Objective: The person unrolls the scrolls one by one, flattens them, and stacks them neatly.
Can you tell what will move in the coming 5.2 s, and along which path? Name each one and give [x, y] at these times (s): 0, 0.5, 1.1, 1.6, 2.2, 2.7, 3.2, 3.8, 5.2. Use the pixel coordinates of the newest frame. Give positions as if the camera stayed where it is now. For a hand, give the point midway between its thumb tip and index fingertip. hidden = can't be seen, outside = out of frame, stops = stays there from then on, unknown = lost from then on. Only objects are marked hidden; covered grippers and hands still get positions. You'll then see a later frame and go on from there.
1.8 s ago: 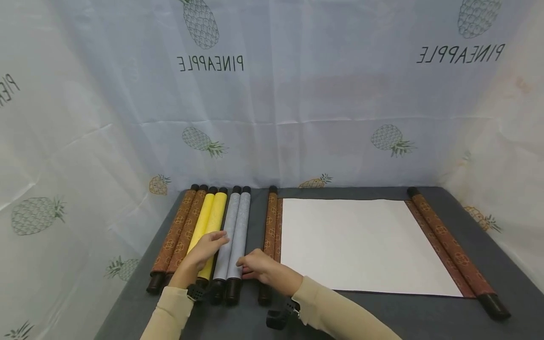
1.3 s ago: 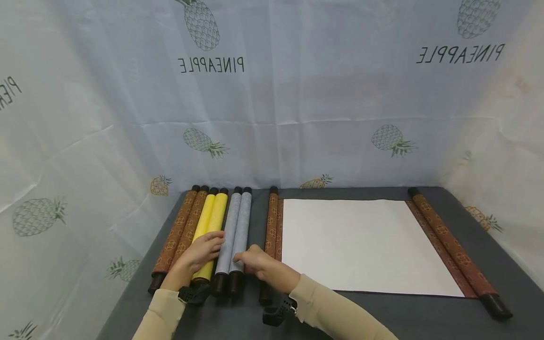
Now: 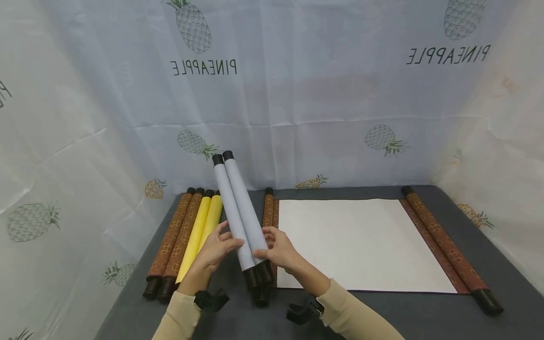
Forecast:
gray scroll with black ends: [240, 213] [259, 196] [286, 184] [293, 183] [298, 178] [295, 172] [297, 175] [298, 178] [298, 181]
left hand: [235, 233] [252, 217] [279, 203] [287, 203] [291, 204] [282, 203] [280, 204] [286, 206] [281, 207]
right hand: [255, 244] [275, 231] [296, 216] [301, 217] [305, 214] [306, 211] [315, 210] [312, 209] [321, 214]

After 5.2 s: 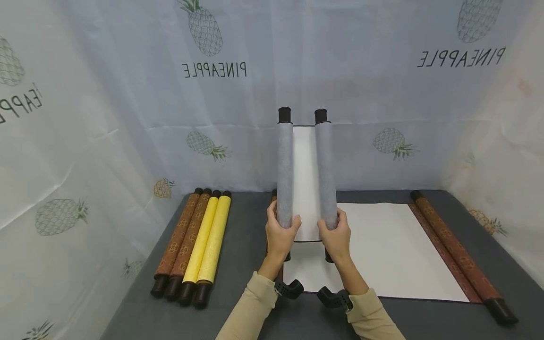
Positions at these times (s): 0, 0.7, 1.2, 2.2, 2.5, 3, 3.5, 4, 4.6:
left hand: [289, 208] [285, 210] [284, 207] [279, 206] [283, 207] [278, 206] [276, 207] [268, 203] [267, 203]
right hand: [328, 217] [333, 216] [334, 214] [337, 212] [334, 213] [341, 213] [344, 212] [348, 211] [353, 212]

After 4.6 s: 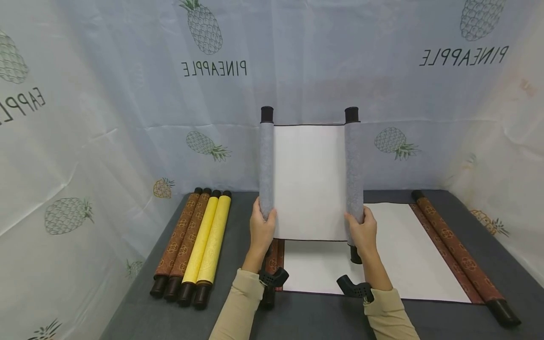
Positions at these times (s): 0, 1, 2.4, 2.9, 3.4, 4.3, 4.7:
left hand: [267, 203] [269, 204] [261, 200] [262, 207] [262, 211] [254, 207] [251, 206]
right hand: [354, 212] [359, 213] [370, 208] [366, 212] [367, 215] [372, 212] [372, 212]

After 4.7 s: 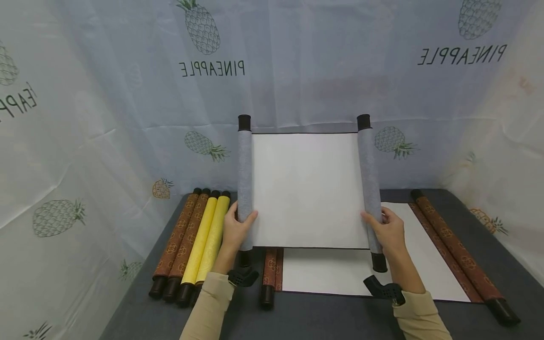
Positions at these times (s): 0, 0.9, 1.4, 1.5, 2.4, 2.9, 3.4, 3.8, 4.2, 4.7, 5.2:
left hand: [249, 206] [245, 205] [244, 205] [242, 205] [239, 205] [234, 205] [236, 205] [238, 206] [234, 204] [229, 203] [228, 203]
right hand: [371, 212] [375, 211] [376, 214] [377, 215] [383, 212] [387, 212] [388, 212] [384, 213] [390, 213] [392, 212] [395, 210]

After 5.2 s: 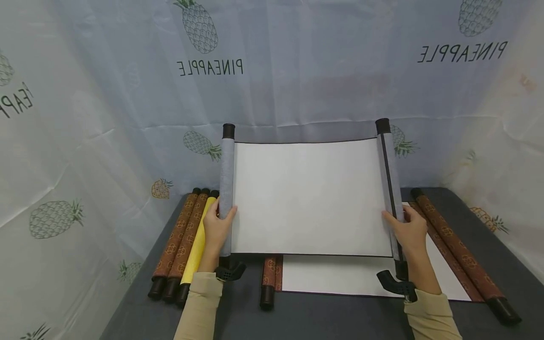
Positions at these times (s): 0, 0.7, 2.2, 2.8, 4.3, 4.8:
left hand: [227, 203] [219, 200] [218, 203] stops
right hand: [394, 209] [395, 209] [401, 212] [404, 210] [417, 209] [421, 209]

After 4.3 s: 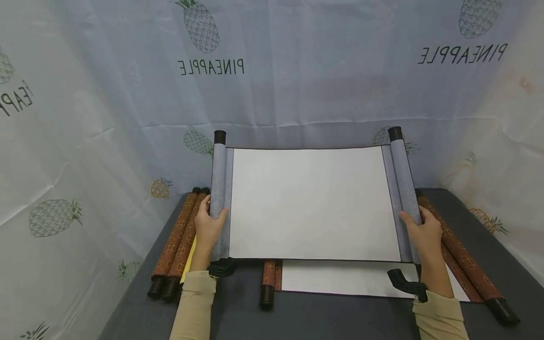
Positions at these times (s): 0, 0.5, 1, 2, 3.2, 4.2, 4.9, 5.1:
gray scroll with black ends: [311, 203] [313, 204] [322, 211] [334, 237] [342, 245] stops
left hand: [215, 203] [214, 201] [224, 206] [239, 230] [251, 234] [252, 238] [250, 239] [246, 238]
right hand: [417, 210] [420, 210] [431, 211] [441, 233] [447, 243] [446, 246] [447, 247] [441, 242]

